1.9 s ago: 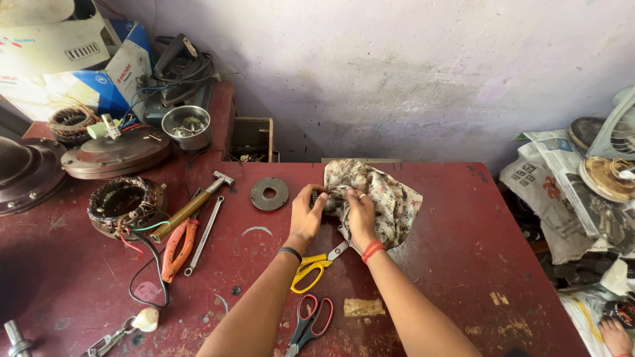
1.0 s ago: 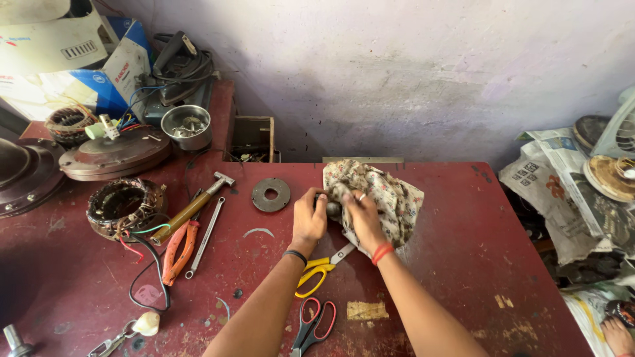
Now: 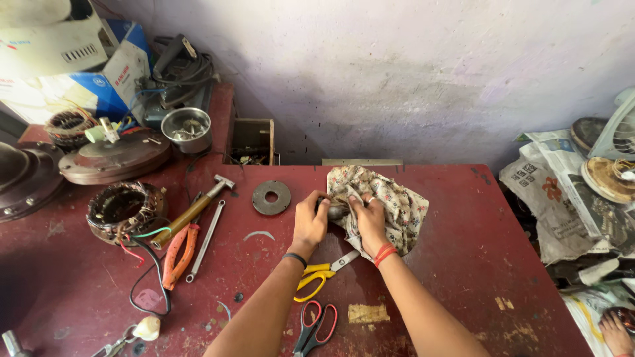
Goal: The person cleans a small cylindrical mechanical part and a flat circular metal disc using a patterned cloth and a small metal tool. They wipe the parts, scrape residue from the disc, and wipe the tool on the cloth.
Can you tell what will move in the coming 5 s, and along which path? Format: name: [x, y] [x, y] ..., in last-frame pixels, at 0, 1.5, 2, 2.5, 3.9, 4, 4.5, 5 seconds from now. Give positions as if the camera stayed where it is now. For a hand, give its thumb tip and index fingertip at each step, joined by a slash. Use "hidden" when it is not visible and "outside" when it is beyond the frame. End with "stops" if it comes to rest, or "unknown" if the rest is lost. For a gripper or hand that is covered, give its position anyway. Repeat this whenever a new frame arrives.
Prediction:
dark cylindrical metal gear: [334, 209] [309, 217] [311, 220] stops
floral patterned cloth: [382, 208] [440, 231] stops
yellow-handled scissors: [326, 271] [357, 226] [342, 222] [359, 236] [385, 235] [384, 232] [382, 249] [379, 242]
left hand: [326, 200]/[327, 198] [322, 225]/[312, 207] [321, 225]/[312, 208] [326, 222]/[315, 208] stops
right hand: [355, 200]/[352, 204] [378, 253]/[381, 246] [357, 262]/[338, 241] [336, 235]/[337, 231] [323, 222]/[332, 222] [323, 221]/[331, 222] [332, 224]/[335, 220] [327, 226]/[330, 226]

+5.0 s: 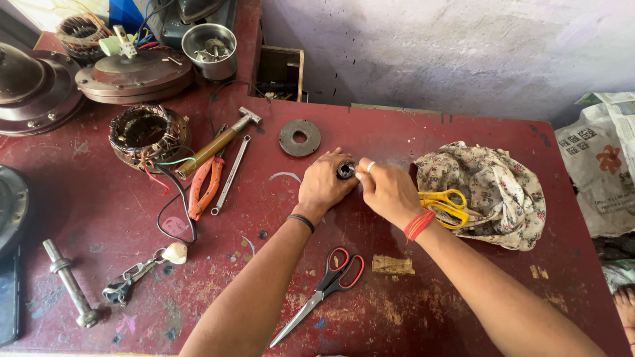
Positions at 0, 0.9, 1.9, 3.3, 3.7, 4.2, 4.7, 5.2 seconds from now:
yellow-handled scissors: [420, 199] [419, 208] [421, 201] [403, 228] [403, 237] [410, 235] [423, 196] [421, 183]
right hand: [361, 176]/[363, 177] [361, 177]/[361, 174] [364, 177]/[361, 176] [378, 182]/[376, 181] [371, 208]/[368, 200] [367, 193]/[374, 194] [362, 176]/[369, 176] [359, 172]/[365, 171]

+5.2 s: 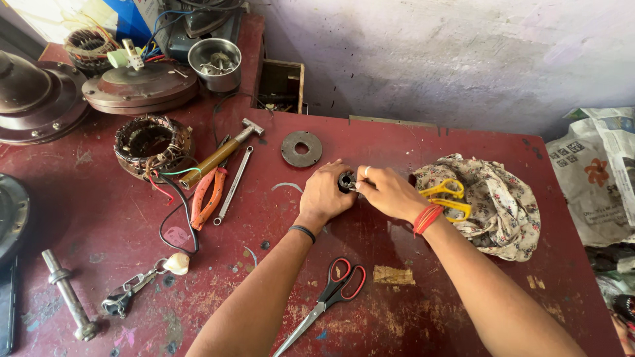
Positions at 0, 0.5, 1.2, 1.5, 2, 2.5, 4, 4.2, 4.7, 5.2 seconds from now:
yellow-handled scissors: [420, 195] [422, 191] [427, 200] [422, 194] [422, 193] [422, 195] [420, 192] [419, 199] [416, 208] [423, 199]
right hand: [359, 183]/[364, 182] [358, 184]/[366, 190] [363, 180]/[369, 185] [358, 176]/[362, 177] [357, 176]/[360, 182] [358, 177]/[359, 182] [361, 178]/[360, 175] [362, 176]/[361, 171] [366, 175]/[364, 173] [372, 180]/[365, 172]

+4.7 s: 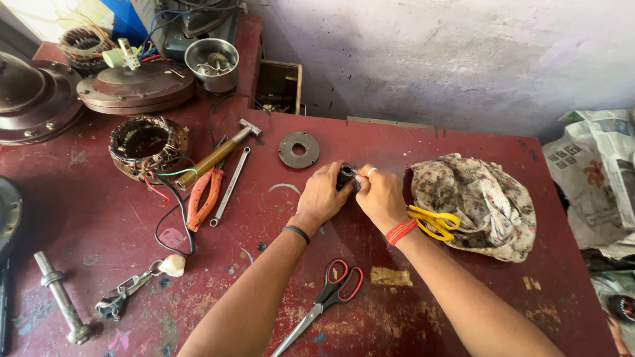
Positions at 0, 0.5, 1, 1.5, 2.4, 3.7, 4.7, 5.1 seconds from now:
yellow-handled scissors: [411, 211] [418, 202] [413, 217] [419, 216] [414, 198] [409, 213] [427, 269] [427, 269]
right hand: [362, 178]/[360, 176] [368, 183]/[361, 174] [362, 183]/[361, 181] [371, 175]/[370, 171] [359, 178]/[354, 178] [354, 182]/[353, 180] [383, 236]/[386, 232] [432, 204]/[436, 203]

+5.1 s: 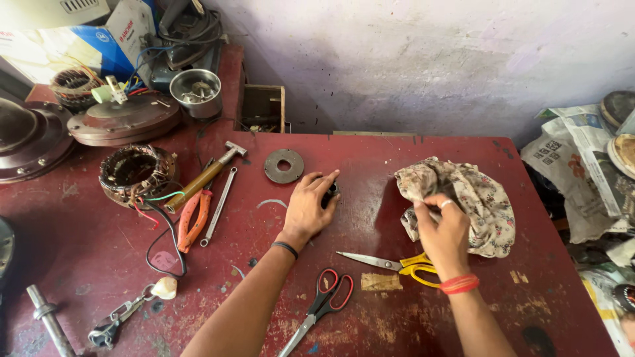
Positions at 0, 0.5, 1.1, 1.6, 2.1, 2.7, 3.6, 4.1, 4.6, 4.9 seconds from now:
dark cylindrical metal gear: [328, 191] [333, 199] [330, 194] [333, 192] [336, 194] [336, 192] [333, 191] [335, 192] [334, 192] [340, 200]
floral patterned cloth: [459, 204] [412, 210] [408, 208] [408, 211] [408, 210] [399, 213] [404, 210] [404, 209] [427, 200] [427, 200]
yellow-handled scissors: [402, 266] [402, 266] [402, 266] [402, 266] [402, 266] [402, 266] [402, 266] [402, 266] [415, 267] [416, 274]
left hand: [336, 196]/[336, 168] [338, 202]/[338, 174] [342, 199]/[334, 170] [337, 205]/[341, 183] [330, 208]/[338, 185] [329, 205]/[337, 184] [328, 204]/[337, 183] [331, 206]/[337, 183] [331, 202]/[335, 176] [341, 211]/[342, 185]
right hand: [417, 203]/[421, 202] [344, 200]/[348, 189] [335, 182]/[342, 190] [356, 203]/[355, 199] [350, 205]/[356, 199] [348, 199]/[348, 216] [344, 191]/[349, 196] [380, 179]/[374, 191] [356, 256]/[359, 253] [361, 252]/[364, 248]

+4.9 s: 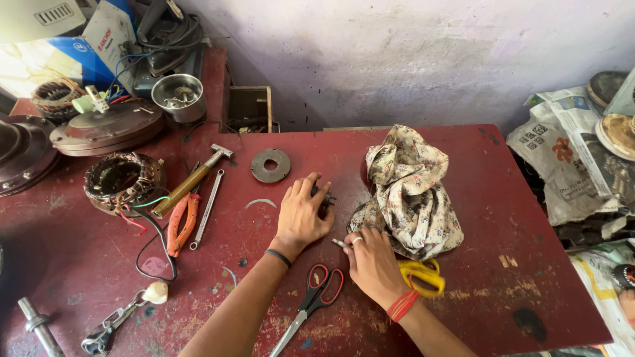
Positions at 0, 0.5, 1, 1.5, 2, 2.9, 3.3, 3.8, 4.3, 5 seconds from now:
dark cylindrical metal gear: [322, 198] [323, 196] [301, 186] [304, 194] [312, 192] [310, 192] [310, 192] [310, 192] [310, 192] [303, 191]
floral patterned cloth: [410, 194] [410, 194] [421, 188] [424, 183] [417, 175] [389, 180] [391, 186] [392, 194] [385, 202] [414, 196]
yellow-handled scissors: [400, 268] [402, 252] [467, 275] [469, 279] [472, 288] stops
left hand: [328, 210]/[327, 184] [332, 205]/[322, 174] [296, 177]/[297, 175] [298, 178]/[299, 174] [300, 182]/[301, 165] [333, 181]/[381, 189] [299, 171]/[373, 176] [282, 163]/[331, 144] [310, 168]/[349, 156] [311, 204]/[290, 164]
right hand: [350, 250]/[352, 245] [355, 213]/[362, 208] [403, 234]/[419, 244] [400, 238]/[414, 223] [435, 191]/[435, 193] [361, 167]/[366, 181] [445, 128]/[429, 139] [325, 243]/[323, 243] [337, 234]/[338, 233] [500, 153]/[501, 161]

